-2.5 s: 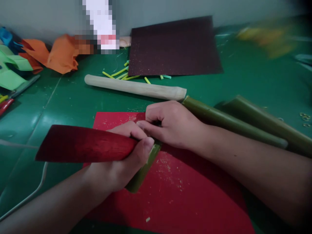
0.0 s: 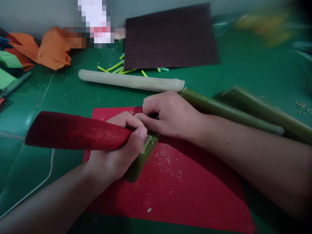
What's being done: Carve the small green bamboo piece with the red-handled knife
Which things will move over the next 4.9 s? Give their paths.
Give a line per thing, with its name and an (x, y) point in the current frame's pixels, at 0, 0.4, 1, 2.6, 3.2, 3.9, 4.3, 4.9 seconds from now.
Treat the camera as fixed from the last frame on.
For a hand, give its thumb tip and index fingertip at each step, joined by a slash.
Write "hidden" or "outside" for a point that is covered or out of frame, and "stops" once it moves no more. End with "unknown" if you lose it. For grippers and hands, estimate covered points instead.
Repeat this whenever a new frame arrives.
red-handled carving knife: (83, 133) (81, 145) (80, 136) hidden (78, 136) (92, 118) (80, 132) (84, 118)

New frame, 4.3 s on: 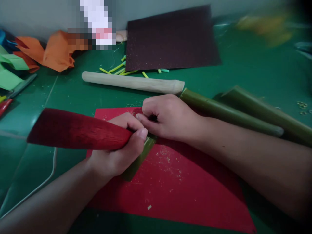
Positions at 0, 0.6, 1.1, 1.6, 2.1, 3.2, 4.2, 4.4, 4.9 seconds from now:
red-handled carving knife: (84, 131) (88, 118) (82, 128) (84, 131) (92, 118) (93, 116) (100, 114) (93, 117) (84, 128)
left hand: (143, 129)/(143, 142) (146, 130)/(138, 149) (146, 126)/(143, 140) (148, 130)/(143, 144) (143, 132)/(134, 152) (147, 128)/(142, 147) (147, 128)/(140, 151) (143, 129)/(138, 150) (145, 129)/(145, 140)

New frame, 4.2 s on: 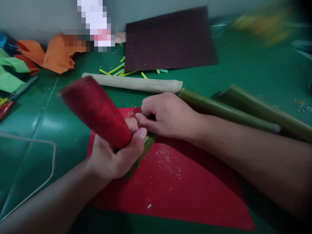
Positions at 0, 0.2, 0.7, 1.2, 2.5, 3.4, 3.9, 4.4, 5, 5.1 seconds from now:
red-handled carving knife: (98, 114) (92, 117) (83, 127) (96, 113) (74, 127) (93, 114) (84, 138) (85, 135) (82, 128) (82, 128)
left hand: (145, 127)/(139, 149) (142, 128)/(137, 149) (144, 128)/(144, 139) (144, 129)/(134, 153) (139, 124)/(140, 143) (141, 129)/(136, 149) (144, 130)/(145, 139) (143, 128)/(143, 139) (142, 125)/(142, 141) (144, 125)/(143, 140)

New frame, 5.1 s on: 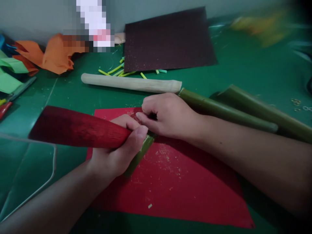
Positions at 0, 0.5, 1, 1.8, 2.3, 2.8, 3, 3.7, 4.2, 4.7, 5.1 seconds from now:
red-handled carving knife: (83, 129) (86, 131) (84, 128) (84, 131) (85, 131) (89, 118) (89, 117) (92, 117) (87, 127) (85, 126) (90, 118)
left hand: (144, 126)/(144, 141) (142, 128)/(144, 139) (143, 125)/(142, 141) (145, 128)/(143, 143) (147, 128)/(145, 142) (144, 127)/(137, 149) (143, 127)/(136, 150) (146, 127)/(135, 152) (149, 125)/(143, 144) (148, 123)/(144, 140) (143, 127)/(138, 149)

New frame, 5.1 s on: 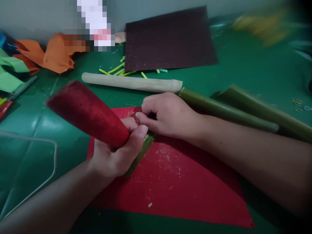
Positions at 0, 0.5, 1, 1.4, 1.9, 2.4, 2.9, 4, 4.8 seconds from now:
red-handled carving knife: (91, 116) (93, 115) (85, 120) (88, 124) (90, 116) (90, 118) (89, 123) (89, 117) (91, 126)
left hand: (144, 126)/(138, 148) (147, 126)/(138, 149) (148, 125)/(143, 144) (148, 123)/(144, 138) (141, 127)/(136, 148) (143, 125)/(144, 137) (145, 126)/(146, 136) (141, 127)/(138, 146) (147, 125)/(146, 137)

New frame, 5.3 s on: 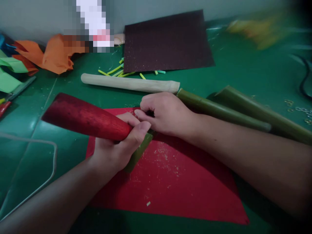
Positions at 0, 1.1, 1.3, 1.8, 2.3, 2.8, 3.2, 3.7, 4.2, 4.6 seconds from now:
red-handled carving knife: (90, 119) (91, 116) (92, 120) (94, 111) (92, 113) (95, 112) (88, 113) (94, 111) (96, 109) (88, 118)
left hand: (143, 123)/(141, 138) (144, 124)/(142, 138) (146, 123)/(144, 138) (144, 125)/(139, 144) (144, 123)/(139, 143) (145, 123)/(142, 139) (145, 116)/(139, 135) (142, 120)/(144, 132) (137, 123)/(134, 143) (140, 121)/(141, 134)

